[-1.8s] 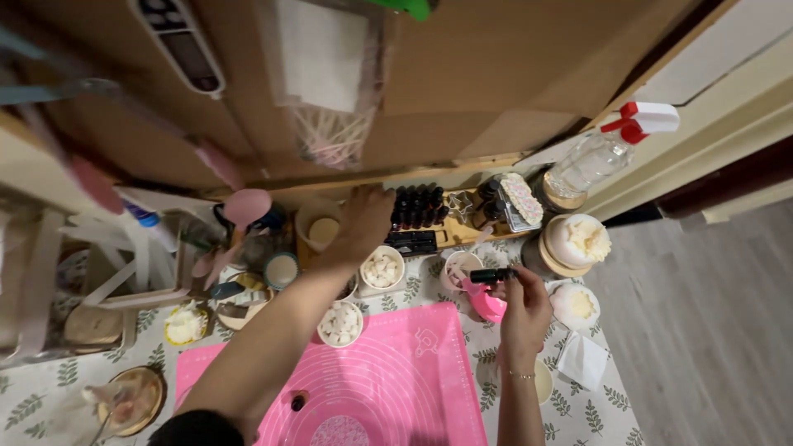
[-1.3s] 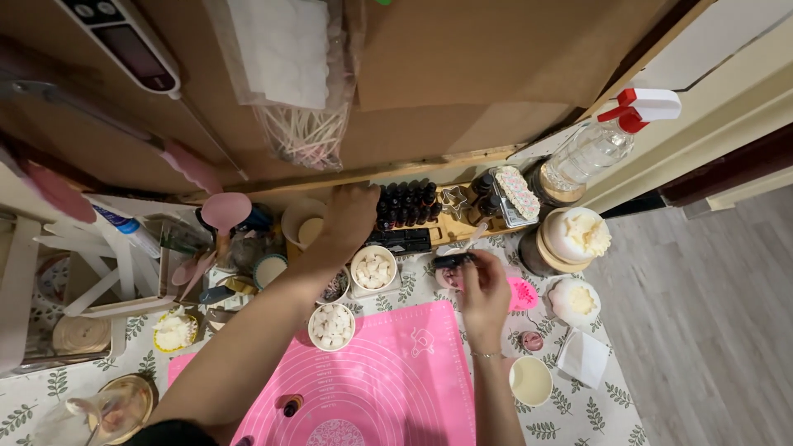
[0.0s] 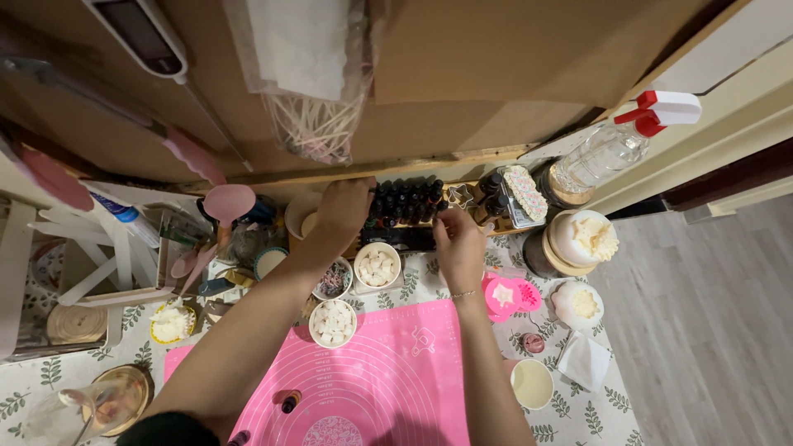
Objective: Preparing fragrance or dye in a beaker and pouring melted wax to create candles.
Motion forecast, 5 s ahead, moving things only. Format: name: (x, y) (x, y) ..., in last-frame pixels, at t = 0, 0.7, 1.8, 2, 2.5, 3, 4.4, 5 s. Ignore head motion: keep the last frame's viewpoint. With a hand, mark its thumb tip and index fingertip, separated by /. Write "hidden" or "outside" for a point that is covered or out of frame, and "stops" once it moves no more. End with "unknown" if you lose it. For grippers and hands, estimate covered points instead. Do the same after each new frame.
small orange dye bottle: hidden hidden (441, 222) (426, 243) (434, 190) (436, 191) outside outside
small black bottle cap: hidden hidden (462, 212) (447, 229) hidden hidden outside outside
left hand: (370, 195)/(370, 188) (370, 192)/(368, 186) (363, 206)/(366, 192) (366, 242)/(365, 227) (337, 272)/(333, 250) (321, 262)/(313, 237) outside outside
right hand: (436, 221)/(440, 213) (402, 213)/(406, 198) (471, 218)/(471, 228) (462, 231)/(458, 235) (448, 182)/(454, 176) (426, 189)/(435, 183) outside outside

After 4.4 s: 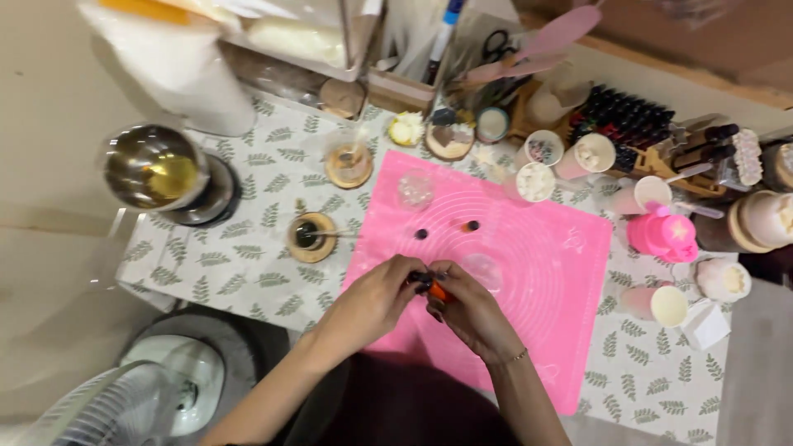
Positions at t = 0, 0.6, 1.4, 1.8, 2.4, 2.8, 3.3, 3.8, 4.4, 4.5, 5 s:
small orange dye bottle: (436, 290) (336, 272) (326, 249) (345, 241) (339, 233) (335, 234) (336, 235) (338, 234) (340, 238) (340, 238) (328, 245)
small black bottle cap: (424, 280) (310, 272) (293, 247) (257, 244) (228, 254) (230, 256) (235, 257) (238, 257) (242, 254) (244, 251) (296, 241)
left hand: (418, 288)/(420, 271) (305, 269)/(300, 272) (285, 242)/(290, 245) (253, 228)/(260, 265) (221, 239)/(236, 274) (224, 240)/(240, 274) (227, 242)/(244, 272) (230, 243)/(245, 271) (236, 244)/(247, 264) (237, 244)/(248, 257) (279, 248)/(295, 236)
right hand: (442, 275)/(429, 274) (330, 275)/(325, 274) (331, 255)/(325, 243) (348, 250)/(340, 246) (335, 237)/(336, 235) (328, 238)/(332, 236) (331, 239)/(334, 237) (332, 239)/(337, 236) (336, 243)/(339, 240) (337, 243)/(339, 239) (341, 252)/(328, 246)

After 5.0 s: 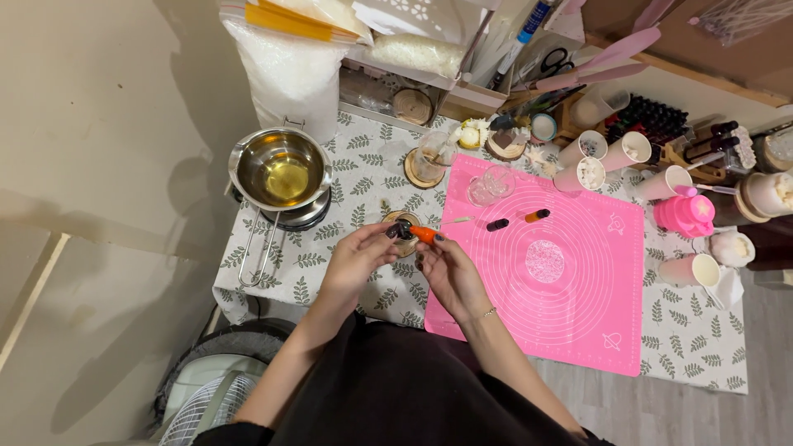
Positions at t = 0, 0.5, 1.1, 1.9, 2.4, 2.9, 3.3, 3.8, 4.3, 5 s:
small orange dye bottle: (424, 234) (435, 249) (501, 264) (595, 282) (606, 260) (598, 254) stops
small black bottle cap: (403, 230) (414, 245) (487, 261) (586, 274) (618, 263) (611, 253) stops
left hand: (386, 237)/(393, 227) (402, 240)/(405, 240) (490, 256)/(473, 255) (598, 273)/(574, 276) (581, 285)/(560, 285) (425, 270)/(403, 250) (421, 251)/(399, 212) (417, 249)/(402, 213) stops
right hand: (440, 239)/(425, 235) (437, 256)/(431, 237) (506, 269)/(491, 263) (598, 287)/(583, 277) (607, 262)/(610, 256) (569, 257)/(587, 241) (448, 222)/(437, 216) (442, 226)/(437, 224) stops

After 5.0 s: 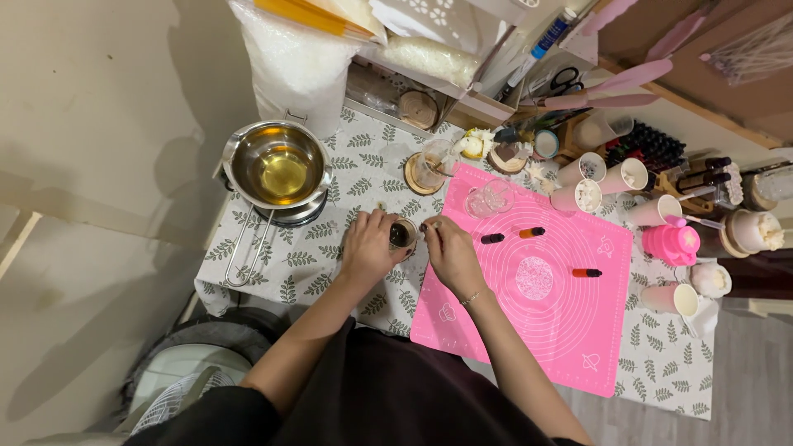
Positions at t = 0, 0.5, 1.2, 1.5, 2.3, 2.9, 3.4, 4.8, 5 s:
glass beaker of dark liquid: (401, 234) (402, 234) (401, 234) (400, 234) (401, 232) (399, 232) (398, 226) (758, 88) (765, 89)
metal stirring rod: (421, 232) (417, 228) (420, 226) (418, 228) (413, 224) (411, 225) (426, 210) outside outside
left hand: (405, 250)/(394, 217) (403, 253)/(394, 216) (404, 252)/(393, 216) (400, 252)/(391, 215) (399, 249)/(393, 215) (397, 249)/(391, 215) (410, 246)/(398, 211) outside outside
right hand: (428, 226)/(425, 226) (423, 222)/(421, 221) (425, 223)/(421, 221) (420, 225)/(418, 221) (417, 224)/(414, 219) (418, 227)/(414, 223) (440, 204)/(436, 203) unknown

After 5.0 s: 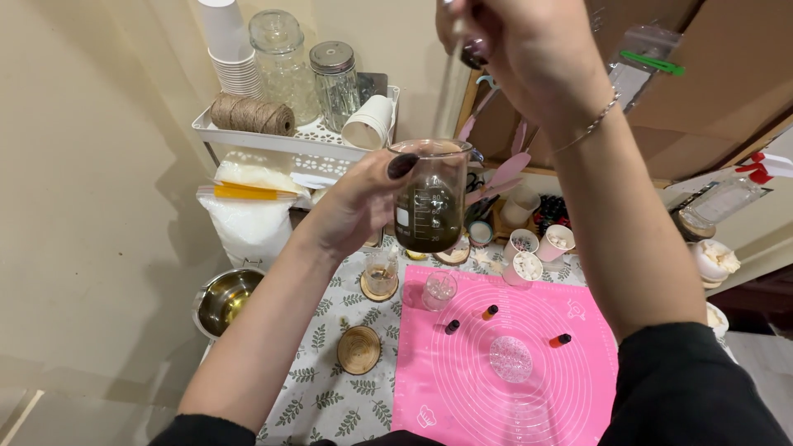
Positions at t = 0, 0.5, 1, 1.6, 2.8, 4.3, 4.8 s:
glass beaker of dark liquid: (430, 198) (413, 204) (414, 210) (426, 214) (420, 227) (395, 233) (400, 226)
metal stirring rod: (446, 93) (435, 95) (422, 106) (448, 108) (459, 110) (421, 144) (434, 141)
left hand: (401, 170)/(457, 153) (385, 176)/(435, 154) (393, 185)/(440, 172) (410, 186)/(456, 174) (400, 203)/(450, 182) (385, 214)/(408, 196) (392, 203)/(420, 189)
right hand: outside/(465, 10) outside/(445, 34) outside/(442, 32) outside/(470, 33) outside/(474, 41) (434, 79)/(429, 110) (439, 55)/(440, 97)

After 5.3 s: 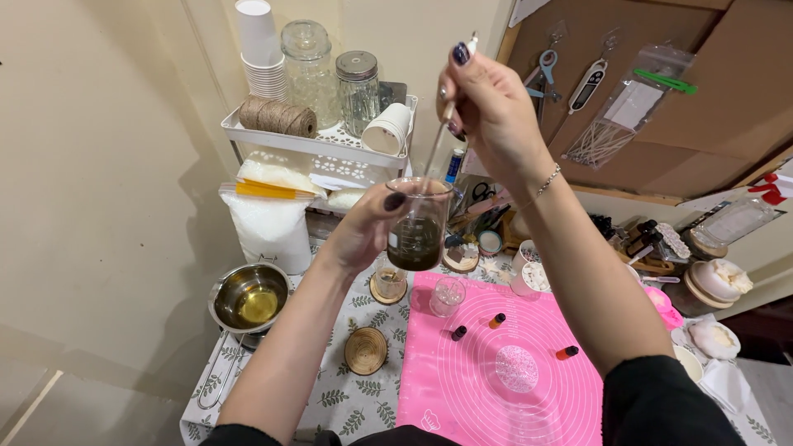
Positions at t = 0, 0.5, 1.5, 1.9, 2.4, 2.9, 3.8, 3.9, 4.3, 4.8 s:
glass beaker of dark liquid: (416, 225) (409, 251) (394, 262) (411, 259) (415, 255) (412, 246) (394, 288) (394, 288) (402, 288) (402, 288)
metal stirring rod: (439, 136) (429, 137) (418, 151) (435, 158) (433, 157) (460, 190) (439, 285) (444, 287) (439, 306) (437, 312)
left hand: (398, 198)/(442, 188) (361, 211)/(446, 232) (344, 233)/(432, 254) (372, 237)/(445, 238) (377, 236)/(450, 230) (409, 286)/(416, 222) (415, 308)/(385, 267) stops
right hand: (465, 56)/(452, 98) (442, 43)/(439, 92) (410, 54)/(412, 103) (444, 58)/(443, 110) (444, 61)/(444, 115) (500, 153)/(497, 180) (488, 309)/(487, 300) (501, 305)/(496, 296) (466, 317)/(468, 314) (447, 335)/(454, 321)

